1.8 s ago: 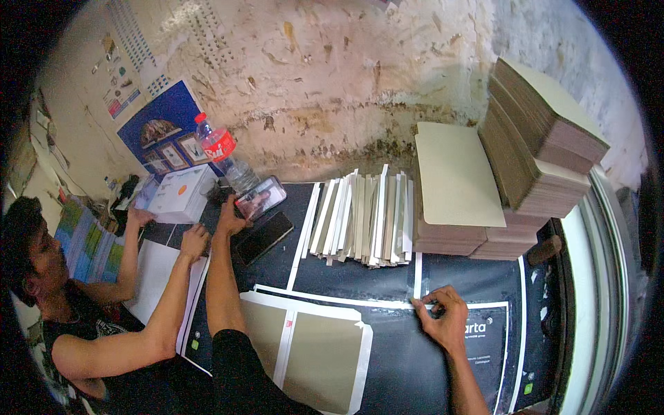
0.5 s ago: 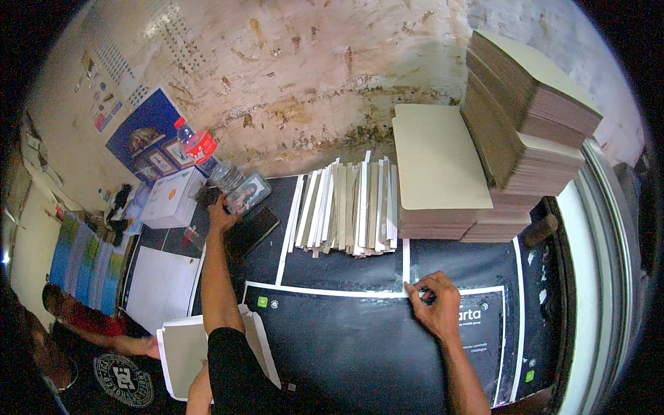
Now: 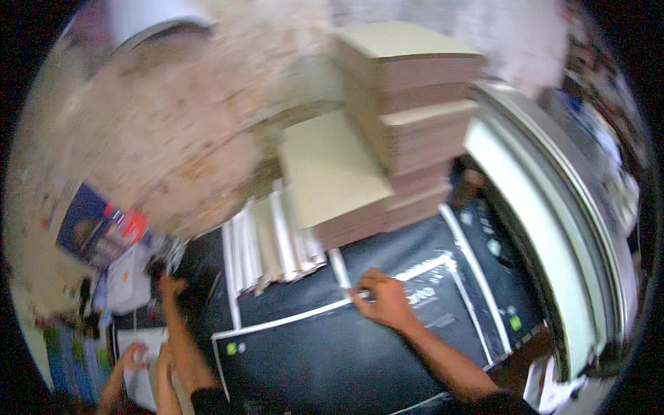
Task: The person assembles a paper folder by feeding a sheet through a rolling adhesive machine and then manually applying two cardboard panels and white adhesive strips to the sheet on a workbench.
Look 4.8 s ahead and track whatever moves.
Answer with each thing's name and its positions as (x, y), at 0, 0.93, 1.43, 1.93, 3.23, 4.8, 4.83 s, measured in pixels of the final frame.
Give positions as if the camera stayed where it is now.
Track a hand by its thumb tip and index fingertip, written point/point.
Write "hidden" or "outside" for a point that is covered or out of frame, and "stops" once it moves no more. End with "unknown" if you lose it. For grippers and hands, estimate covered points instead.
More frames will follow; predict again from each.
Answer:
white printed cover sheet: hidden (570, 389) (564, 386) (570, 385) hidden (603, 199) (603, 200)
left hand: (198, 276)/(185, 260) outside (457, 368)/(479, 338) (481, 370)/(507, 338) (629, 240)/(616, 255) (575, 239)/(590, 216) (575, 239)/(590, 216)
right hand: (360, 290)/(367, 288) (541, 379)/(548, 378) (541, 381)/(550, 376) (544, 382)/(558, 372) unknown

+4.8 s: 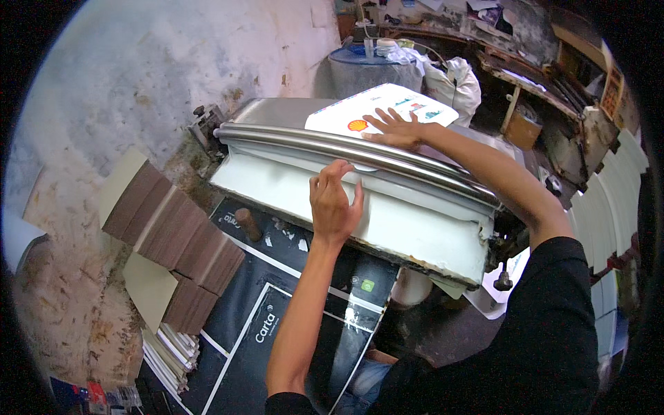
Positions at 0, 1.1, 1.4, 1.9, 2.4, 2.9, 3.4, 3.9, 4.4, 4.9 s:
white printed cover sheet: (378, 123) (322, 209) (270, 303) (276, 386) (280, 370) (282, 368) (283, 369) (284, 371) (279, 376) (275, 384)
left hand: (359, 185)/(346, 161) (267, 269)/(230, 264) (194, 406)/(129, 403) outside/(208, 403) (298, 406)/(272, 383) (299, 403)/(277, 379) (330, 370)/(316, 350) (330, 370)/(315, 349) (291, 395)/(273, 380) outside/(259, 410)

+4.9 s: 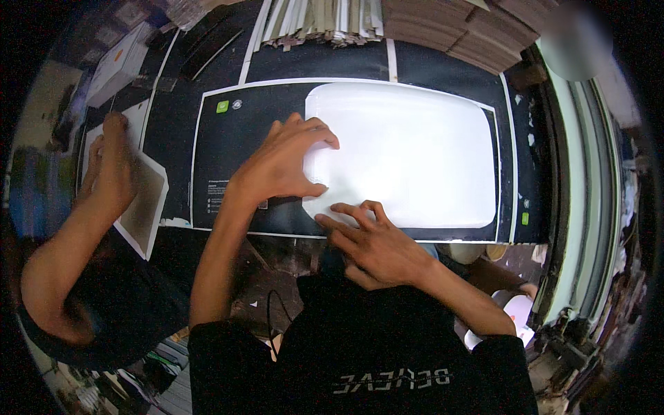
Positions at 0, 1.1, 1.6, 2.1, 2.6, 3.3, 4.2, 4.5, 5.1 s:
white printed cover sheet: (399, 156) (398, 157) (412, 156) (407, 156) (409, 153) (426, 153) stops
grey cardboard panel: outside outside outside outside outside (434, 47) (349, 148) (350, 153) (351, 154)
left hand: (316, 189)/(331, 149) (318, 198)/(329, 151) (391, 161)/(411, 122) (439, 157)/(454, 118) (449, 126)/(454, 91) (362, 95)/(387, 67) (341, 188)/(303, 148) (343, 194)/(304, 151) (346, 197)/(306, 154)
right hand: (348, 264)/(337, 239) (331, 131)/(318, 99) (469, 164)/(477, 116) (475, 158)/(475, 118) (483, 33)/outside (488, 96)/(469, 69) (396, 182)/(403, 164) stops

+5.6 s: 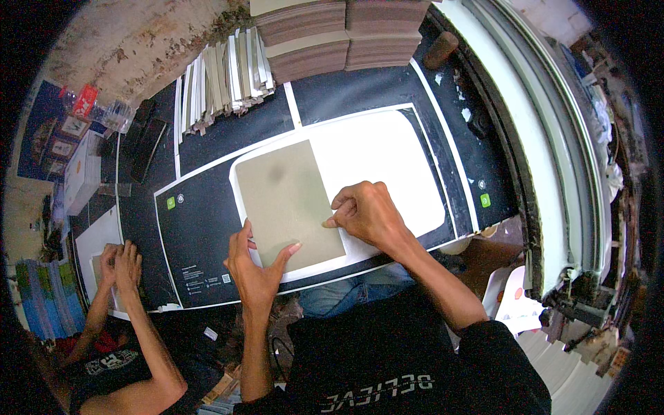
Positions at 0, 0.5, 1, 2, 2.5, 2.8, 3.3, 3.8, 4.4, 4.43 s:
grey cardboard panel: (289, 207) (288, 207) (290, 206) (292, 208) (269, 219) stops
grey cardboard panel: outside outside outside outside outside outside (285, 19) (287, 93) (358, 182) (359, 183)
left hand: (296, 249)/(249, 220) (310, 199)/(284, 165) (312, 201)/(291, 167) (315, 200)/(296, 167) (296, 213)/(274, 182) (296, 214)/(272, 184) (252, 99)/(266, 93) (197, 118)/(192, 98) (343, 234)/(316, 188) (342, 237)/(316, 188)
right hand: (335, 218)/(339, 205) (335, 217)/(341, 204) (337, 220)/(341, 206) (342, 215)/(345, 207) (310, 214)/(305, 179) (286, 31)/outside (305, 66)/(292, 45) (376, 80)/(331, 27) (395, 198)/(407, 176) (395, 198)/(408, 176)

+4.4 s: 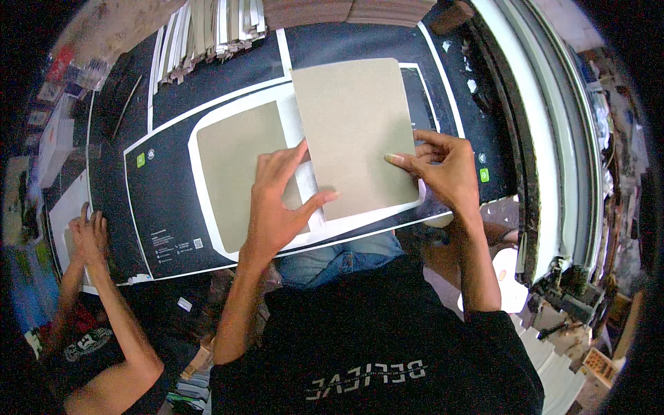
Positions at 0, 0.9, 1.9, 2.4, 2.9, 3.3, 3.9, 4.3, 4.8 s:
grey cardboard panel: (356, 138) (355, 148) (354, 148) (348, 151) (350, 144) (351, 149) stops
narrow white strip: hidden hidden hidden hidden hidden hidden (143, 61) (153, 58) (132, 75)
left hand: (331, 198)/(305, 141) (334, 215)/(309, 152) (334, 222)/(309, 120) (332, 219)/(307, 120) (327, 216)/(308, 120) (328, 216)/(310, 122) (321, 176)/(306, 129) (153, 88)/(146, 97) (139, 100)/(136, 101)
right hand: (392, 160)/(407, 138) (393, 168)/(410, 150) (394, 169)/(414, 147) (378, 200)/(366, 115) (372, 197)/(365, 119) (371, 198)/(365, 123) (371, 197)/(373, 134) (441, 147)/(447, 134) (443, 148)/(447, 136)

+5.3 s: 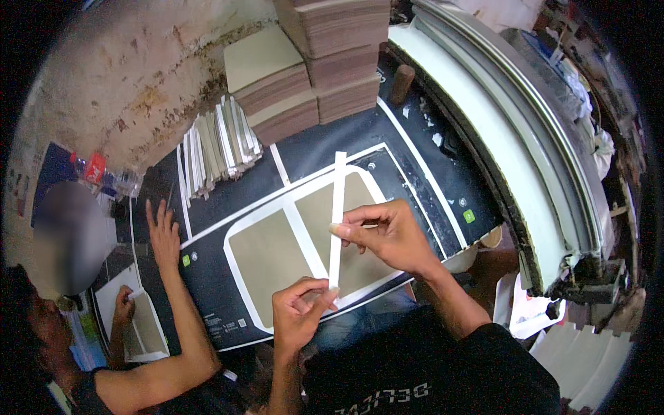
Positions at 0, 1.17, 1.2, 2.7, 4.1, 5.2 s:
narrow white strip: (337, 220) (306, 254) stops
left hand: (334, 295)/(334, 286) (307, 251)/(293, 219) (308, 252)/(294, 219) (313, 254)/(295, 216) (311, 255)/(295, 217) (313, 268)/(310, 267)
right hand: (338, 231)/(336, 229) (324, 283)/(335, 288) (324, 283)/(335, 288) (337, 285)/(340, 276) (338, 297)/(339, 270) (378, 258)/(380, 262)

